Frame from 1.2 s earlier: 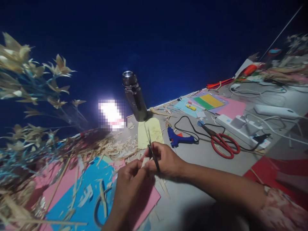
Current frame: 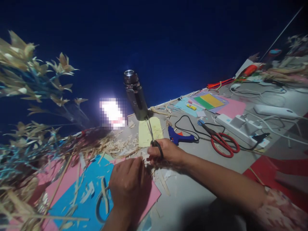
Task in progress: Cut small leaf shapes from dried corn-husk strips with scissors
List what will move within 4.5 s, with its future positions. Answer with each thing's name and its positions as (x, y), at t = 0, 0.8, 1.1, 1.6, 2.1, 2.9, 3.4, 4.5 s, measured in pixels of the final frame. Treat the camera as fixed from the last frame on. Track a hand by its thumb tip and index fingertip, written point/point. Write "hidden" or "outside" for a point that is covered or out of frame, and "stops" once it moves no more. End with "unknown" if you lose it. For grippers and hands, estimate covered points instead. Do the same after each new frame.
black-handled scissors: (154, 142) (152, 144) (145, 159) (142, 166) (147, 169) (146, 168) (155, 146) (143, 169)
small pale corn-husk piece: (143, 160) (139, 156) (125, 155) (119, 157) (122, 161) (122, 161) (142, 164) (122, 158)
left hand: (142, 162)/(145, 163) (138, 157)/(133, 161) (124, 156)/(121, 160) (118, 155)/(116, 161) (120, 157)/(117, 163) (120, 157)/(117, 163) (139, 160)/(138, 166) (121, 155)/(119, 161)
right hand: (145, 152)/(151, 153) (145, 158)/(149, 156) (144, 176)/(144, 174) (143, 185)/(145, 185) (150, 186)/(151, 186) (145, 183)/(156, 182) (145, 165)/(147, 159) (141, 188)/(154, 188)

